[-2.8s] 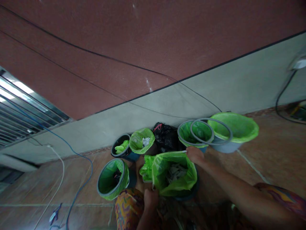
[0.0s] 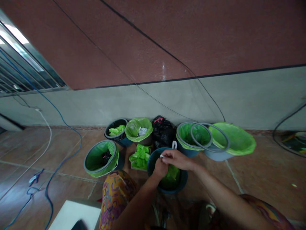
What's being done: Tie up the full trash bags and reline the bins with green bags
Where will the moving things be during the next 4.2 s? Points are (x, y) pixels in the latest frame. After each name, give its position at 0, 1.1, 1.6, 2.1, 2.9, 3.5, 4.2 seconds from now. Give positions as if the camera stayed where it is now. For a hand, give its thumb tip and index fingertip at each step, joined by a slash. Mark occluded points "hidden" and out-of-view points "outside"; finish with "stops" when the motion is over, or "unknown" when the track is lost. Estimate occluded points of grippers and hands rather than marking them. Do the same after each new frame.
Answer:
left hand: (170, 160)/(172, 160) (168, 159)/(168, 163) (166, 166)/(168, 164) (164, 165)/(168, 161) (164, 162)/(166, 166) (163, 162)/(164, 166) (172, 164)/(170, 164)
right hand: (163, 161)/(161, 161) (172, 171)/(178, 174) (170, 158)/(166, 160) unknown

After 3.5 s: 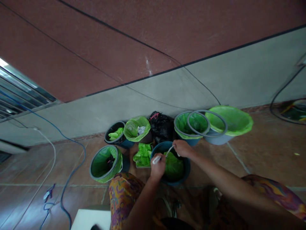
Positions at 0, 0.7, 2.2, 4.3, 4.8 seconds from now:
green trash bag with white drawstring: (174, 166) (174, 168) (175, 169) (171, 167) (174, 149)
left hand: (164, 156)/(165, 160) (172, 157)/(170, 157) (165, 158)/(167, 157) (171, 151)/(171, 151) (160, 126)/(158, 116)
right hand: (175, 145)/(174, 147) (168, 153)/(171, 157) (171, 156)/(168, 158) unknown

